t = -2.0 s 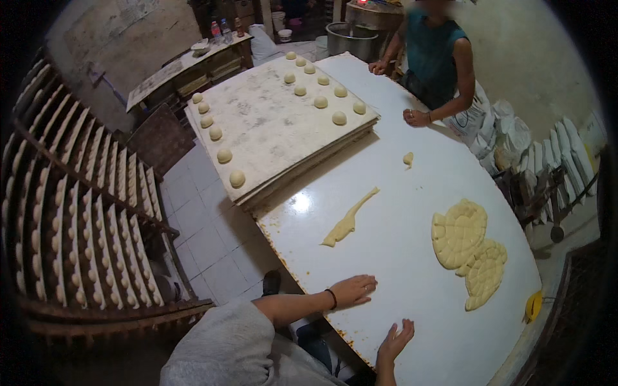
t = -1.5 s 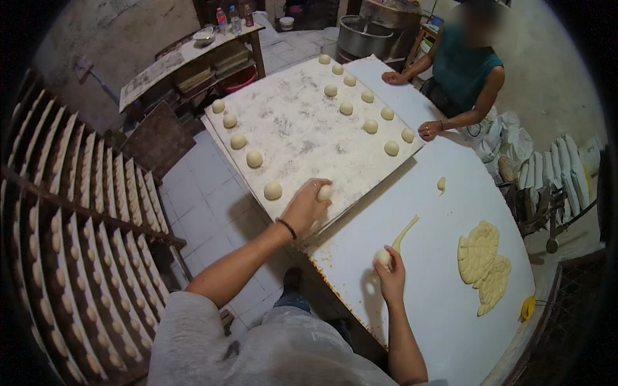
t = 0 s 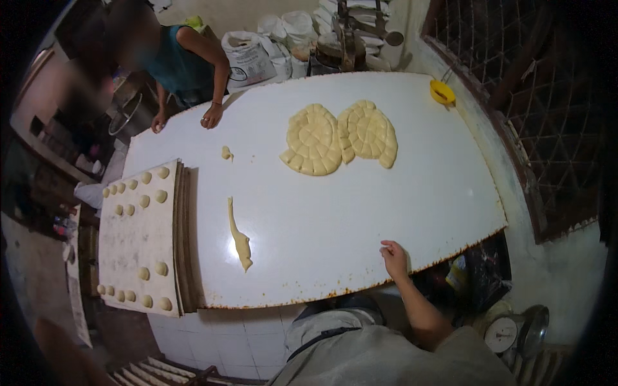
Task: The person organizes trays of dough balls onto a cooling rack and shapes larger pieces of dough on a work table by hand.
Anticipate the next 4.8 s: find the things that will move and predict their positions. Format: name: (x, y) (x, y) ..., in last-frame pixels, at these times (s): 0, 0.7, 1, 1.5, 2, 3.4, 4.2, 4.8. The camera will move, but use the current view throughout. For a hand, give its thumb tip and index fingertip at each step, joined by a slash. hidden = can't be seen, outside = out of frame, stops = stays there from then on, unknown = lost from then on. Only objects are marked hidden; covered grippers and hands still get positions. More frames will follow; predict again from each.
small dough ball: hidden hidden (377, 168) (368, 240) hidden hidden hidden (300, 246)
left hand: (206, 291)/(187, 268) (251, 273)/(233, 257) (275, 253)/(255, 240) (362, 234)/(359, 232) (338, 270)/(340, 258) (323, 261)/(324, 255) (310, 247)/(306, 242) (138, 262)/(132, 257)
right hand: (383, 249)/(383, 243) (391, 218)/(391, 212) (379, 163)/(389, 164) (366, 240)/(371, 231) (365, 263)/(363, 251) (372, 257)/(372, 248) (384, 232)/(385, 222) (304, 245)/(305, 235)

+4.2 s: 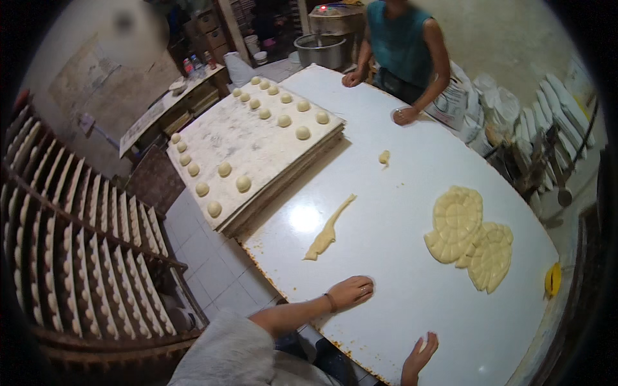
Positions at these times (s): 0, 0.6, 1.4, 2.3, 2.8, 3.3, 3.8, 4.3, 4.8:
small dough ball: hidden (368, 293) (209, 145) stops
small dough ball: hidden hidden hidden hidden (396, 339) (384, 334) (394, 350) (417, 343) (362, 264)
left hand: (369, 297)/(371, 290) (232, 156)/(231, 147) (208, 167)/(205, 155) (378, 337)/(378, 332) (388, 336)/(386, 331) (370, 331)/(380, 322) (351, 325)/(358, 320) (369, 299)/(375, 294) (329, 278)/(331, 264)
right hand: (420, 341)/(429, 335) (372, 295)/(380, 288) (295, 192)/(301, 182) (496, 269)/(495, 277) (408, 337)/(413, 340) (385, 345)/(394, 339) (383, 351)/(391, 342) (417, 335)/(429, 329) (355, 263)/(359, 258)

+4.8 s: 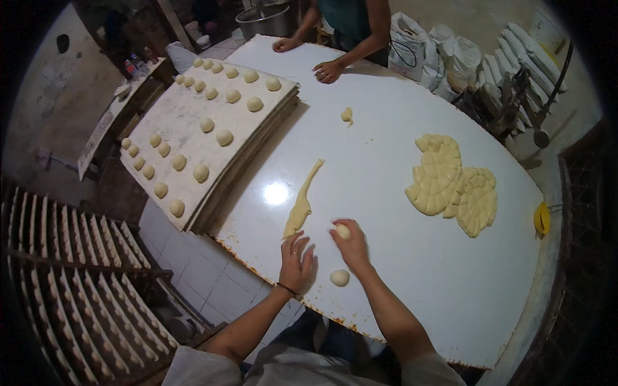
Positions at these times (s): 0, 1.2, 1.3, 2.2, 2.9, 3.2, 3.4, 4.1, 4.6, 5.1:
small dough ball: (339, 278) hidden hidden hidden hidden hidden hidden (145, 136) (143, 124) (143, 124)
small dough ball: (342, 232) (413, 319) (414, 321) hidden (410, 318) (402, 306) (395, 297) (363, 253) (192, 140) (151, 129)
left hand: (310, 254)/(309, 238) (349, 275)/(355, 269) (352, 267)/(357, 261) (348, 282)/(354, 277) (345, 281)/(349, 275) (351, 277)/(353, 271) (360, 265)/(359, 260) (154, 139)/(150, 132) (129, 127)/(125, 121) (199, 295)/(201, 301)
right hand: (334, 231)/(337, 225) (404, 316)/(414, 308) (411, 311)/(421, 303) (405, 317)/(410, 309) (410, 314)/(415, 305) (408, 310)/(412, 301) (418, 300)/(424, 291) (352, 257)/(365, 247) (183, 146)/(192, 133) (174, 122)/(176, 110)

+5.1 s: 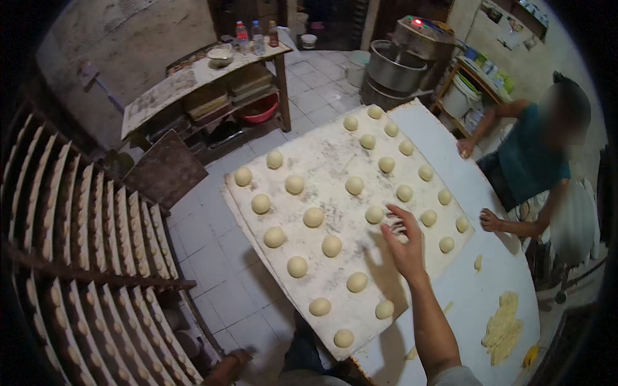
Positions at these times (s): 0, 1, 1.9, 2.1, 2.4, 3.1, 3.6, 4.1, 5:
small dough ball: hidden (495, 349) hidden hidden hidden hidden outside stops
left hand: (250, 350)/(247, 353) outside (413, 384)/(420, 380) (436, 378)/(443, 373) (433, 374)/(438, 368) (433, 375)/(436, 371) outside/(425, 383) (421, 383)/(425, 378) (206, 330)/(205, 327)
right hand: (379, 234)/(383, 213) (492, 338)/(491, 338) outside outside outside outside/(449, 385) outside outside (412, 348)/(414, 337)

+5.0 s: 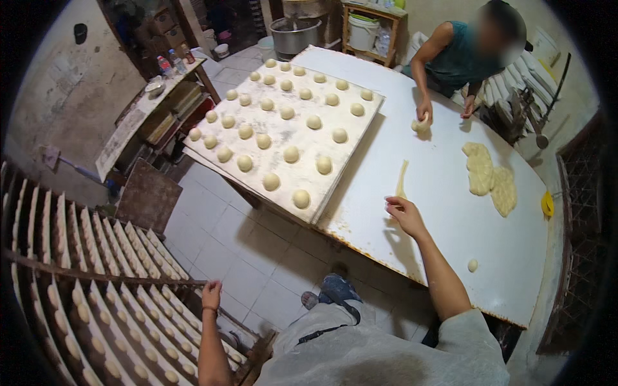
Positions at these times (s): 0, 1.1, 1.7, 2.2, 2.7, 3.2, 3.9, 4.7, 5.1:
floured dough tray: (285, 125) (306, 142) (326, 175) (303, 199) (244, 290) (268, 291) (287, 281) (265, 281) (265, 280)
small dough ball: (324, 165) (366, 165) (403, 176) (396, 185) (333, 259) (331, 269) (312, 240) hidden hidden
small dough ball: (291, 154) (338, 167) (381, 190) (374, 206) (321, 285) (321, 293) (313, 265) hidden hidden
small dough ball: (264, 141) (308, 165) (354, 201) (346, 224) (299, 315) (306, 316) (311, 289) hidden hidden
small dough ball: (245, 131) (284, 161) (329, 208) (321, 236) (283, 333) (293, 332) (306, 307) hidden hidden
small dough ball: (211, 117) (233, 155) (271, 226) (261, 266) (248, 376) (265, 367) (297, 348) hidden hidden
small dough ball: (228, 122) (257, 155) (298, 215) (290, 250) (262, 354) (275, 349) (299, 328) hidden hidden
left hand: (223, 280)/(223, 279) (208, 169)/(209, 177) (227, 224)/(250, 222) (197, 251)/(222, 239) outside/(200, 370) (225, 363)/(230, 355) (270, 348)/(275, 341) (310, 326)/(316, 322) (314, 311)/(316, 309)
right hand: (396, 208)/(394, 200) (408, 165)/(406, 170) (417, 150)/(413, 158) (398, 147)/(392, 155) (323, 199)/(323, 196) (324, 226)/(327, 225) (307, 205)/(308, 208) (216, 225)/(220, 227) (212, 228)/(217, 229)

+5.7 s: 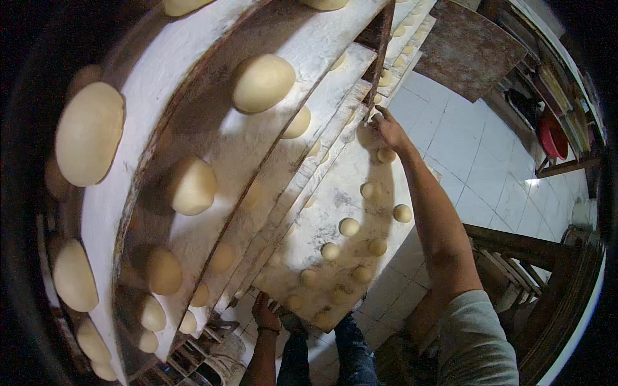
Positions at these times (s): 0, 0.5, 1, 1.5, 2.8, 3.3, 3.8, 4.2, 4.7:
floured dough tray: (338, 227) (348, 223) (327, 208) (291, 206) hidden hidden hidden hidden hidden
left hand: (266, 295)/(264, 291) (311, 320)/(316, 318) (280, 301)/(283, 302) (251, 284)/(253, 282) unknown
right hand: (374, 116)/(373, 110) (424, 215)/(419, 215) (370, 183)/(365, 182) (332, 157)/(333, 158) outside outside outside outside outside

